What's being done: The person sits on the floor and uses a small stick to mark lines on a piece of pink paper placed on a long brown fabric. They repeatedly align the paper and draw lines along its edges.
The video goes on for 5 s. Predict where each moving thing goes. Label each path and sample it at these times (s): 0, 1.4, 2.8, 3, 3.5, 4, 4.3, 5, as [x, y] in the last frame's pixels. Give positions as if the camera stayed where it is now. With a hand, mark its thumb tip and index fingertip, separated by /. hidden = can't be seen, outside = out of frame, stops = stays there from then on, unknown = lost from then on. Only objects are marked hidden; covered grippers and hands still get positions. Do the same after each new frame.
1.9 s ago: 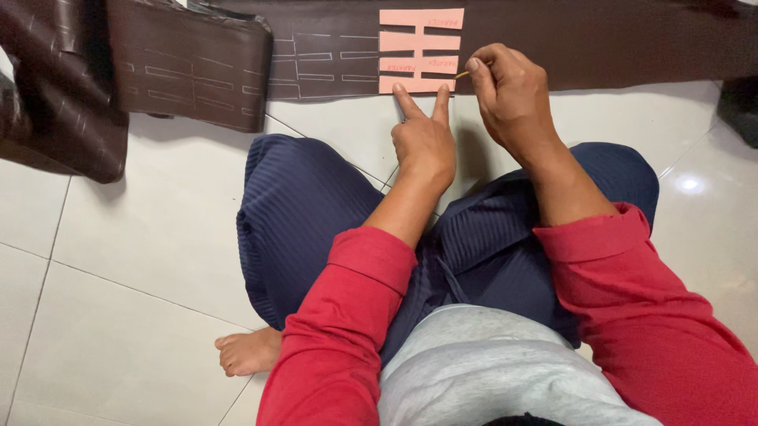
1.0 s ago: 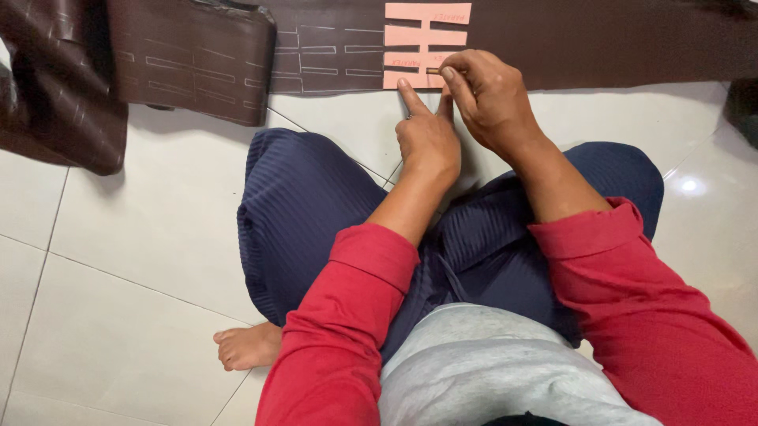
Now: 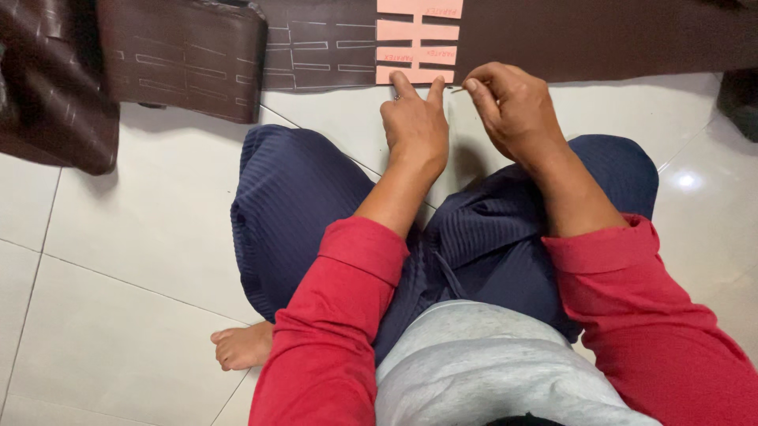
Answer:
pink slotted paper template: [417, 38] [417, 38] [416, 39] [418, 41] [444, 17] [477, 30] [442, 25] [439, 26]
left hand: [424, 121]/[432, 74] [422, 70]/[421, 55] [395, 29]/[385, 9] [385, 71]/[355, 7] [373, 78]/[321, 31] [315, 65]/[266, 9] [413, 140]/[375, 81] [448, 138]/[417, 78]
right hand: [473, 78]/[475, 76] [474, 60]/[476, 63] [447, 50]/outside [431, 65]/[452, 7] [462, 20]/outside [500, 22]/outside [463, 15]/outside [464, 16]/outside

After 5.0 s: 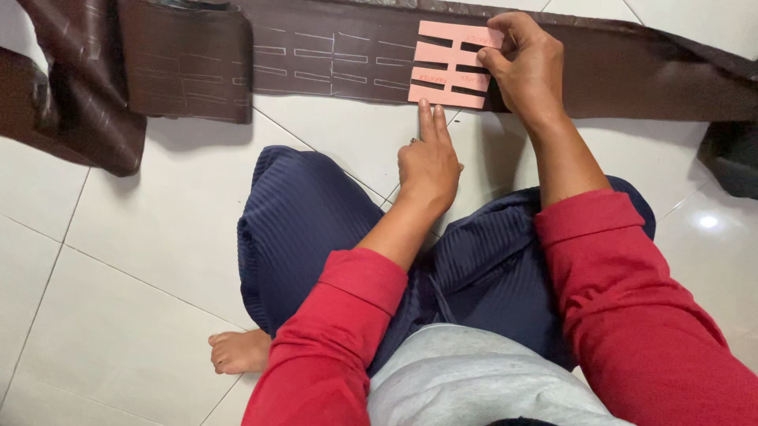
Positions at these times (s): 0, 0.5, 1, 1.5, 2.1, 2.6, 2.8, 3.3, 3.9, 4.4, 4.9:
pink slotted paper template: [454, 64] [454, 63] [455, 63] [454, 64] [453, 64] [453, 66] [453, 66] [453, 65] [454, 65] [433, 60] [433, 60]
left hand: [459, 165]/[432, 105] [449, 165]/[424, 107] [447, 163]/[426, 106] [452, 165]/[426, 106] [439, 156]/[427, 105] [440, 158]/[427, 108] [447, 161]/[428, 107] [450, 163]/[429, 105] [444, 159]/[433, 102] [435, 144]/[459, 94] [460, 143]/[464, 101]
right hand: [482, 52]/[494, 23] [489, 49]/[502, 22] [498, 43]/[506, 25] [496, 43]/[505, 22] [498, 45]/[507, 25] [500, 46]/[508, 28] [498, 46]/[508, 27] [499, 45]/[508, 30] [499, 43]/[506, 28] [527, 11]/[525, 35] [452, 87]/[449, 87]

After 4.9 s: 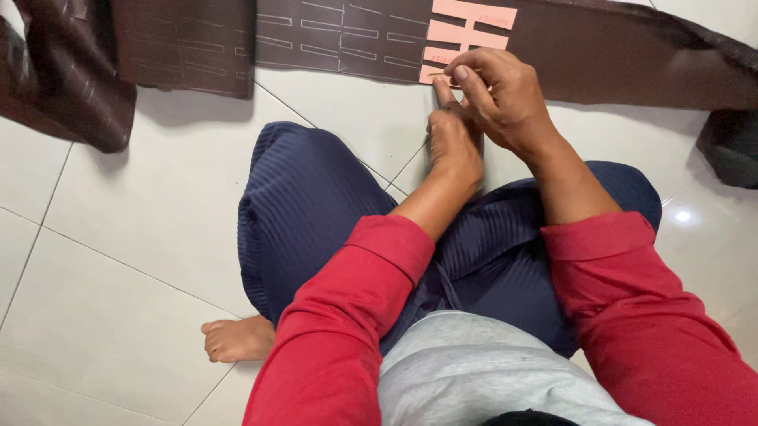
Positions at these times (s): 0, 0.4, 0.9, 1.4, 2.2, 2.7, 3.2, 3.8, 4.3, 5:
small thin marking stick: [439, 73] [434, 75] [432, 69] [454, 67] [435, 52] [448, 46] [456, 38] [436, 24] [446, 17] [486, 25]
right hand: [462, 70]/[457, 70] [453, 67]/[451, 68] [449, 64]/[446, 64] [472, 55]/[470, 59] [452, 47]/[450, 47] [462, 39]/[463, 42] [468, 22]/[470, 28] [448, 23]/[450, 21] [461, 18]/[460, 16] [507, 13]/[501, 17]

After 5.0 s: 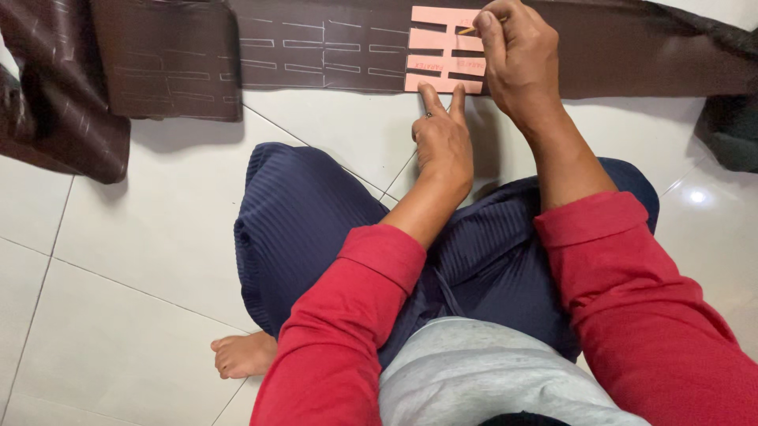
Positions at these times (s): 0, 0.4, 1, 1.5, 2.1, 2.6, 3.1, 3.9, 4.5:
small thin marking stick: [469, 30] [490, 35] [500, 46] [495, 46] [478, 54] [495, 53] [493, 57] [490, 73] [456, 71]
right hand: [489, 17]/[484, 21] [513, 23]/[505, 29] [524, 31]/[516, 36] [511, 28]/[508, 35] [493, 46]/[493, 46] [511, 42]/[510, 47] [507, 46]/[507, 50] [504, 56]/[504, 59] [468, 61]/[469, 62]

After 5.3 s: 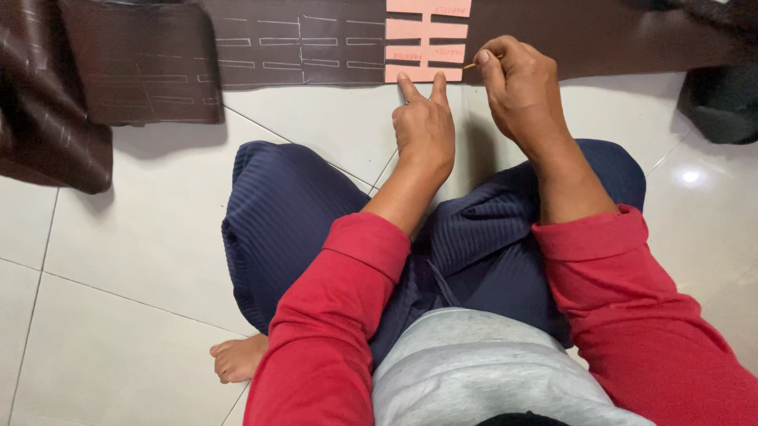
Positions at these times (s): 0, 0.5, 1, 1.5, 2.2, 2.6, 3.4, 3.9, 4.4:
small thin marking stick: [470, 65] [469, 69] [468, 79] [438, 80] [426, 71] [432, 41] [429, 42] [425, 37] hidden
left hand: [425, 124]/[434, 69] [424, 127]/[436, 69] [425, 96]/[427, 85] [411, 92]/[411, 103] [393, 65]/[401, 37] [422, 98]/[422, 75] [427, 109]/[425, 99] [429, 109]/[426, 89] [388, 80]/[351, 24]
right hand: [484, 53]/[483, 55] [481, 55]/[482, 58] [479, 66]/[480, 68] [449, 68]/[450, 67] [442, 53]/[441, 57] [449, 33]/[447, 36] [443, 40]/[443, 39] [450, 26]/[448, 28] [453, 53]/[476, 6]

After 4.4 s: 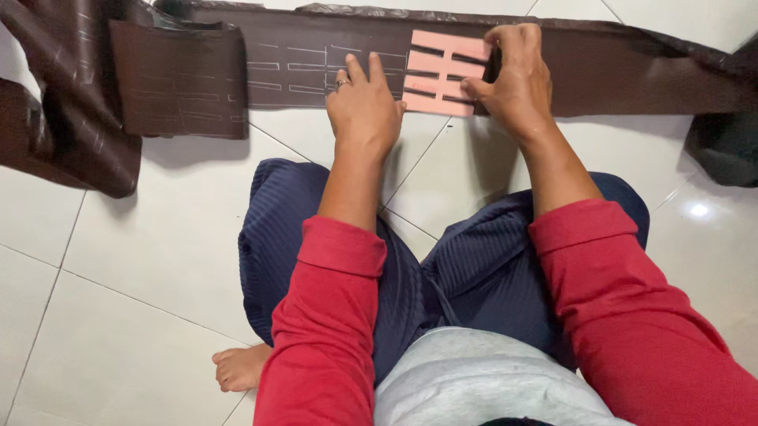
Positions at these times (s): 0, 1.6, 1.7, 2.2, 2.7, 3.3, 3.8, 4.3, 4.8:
pink slotted paper template: [445, 72] [446, 98] [446, 98] [446, 98] [446, 98] [446, 98] [446, 98] [439, 83] [461, 43]
small thin marking stick: hidden hidden hidden hidden hidden hidden [726, 165] [533, 123] hidden
long brown fabric strip: [393, 62] [503, 82] [501, 82] [518, 80] [538, 77] [491, 95] [499, 74] [382, 59] [382, 59]
left hand: [404, 104]/[372, 52] [427, 85]/[391, 28] [430, 86]/[395, 29] [420, 93]/[385, 37] [419, 88]/[383, 31] [422, 84]/[387, 29] [430, 79]/[397, 21] [423, 153]/[386, 102] [430, 138]/[395, 87]
right hand: [467, 83]/[492, 41] [728, 63]/outside [718, 67]/[753, 2] unknown

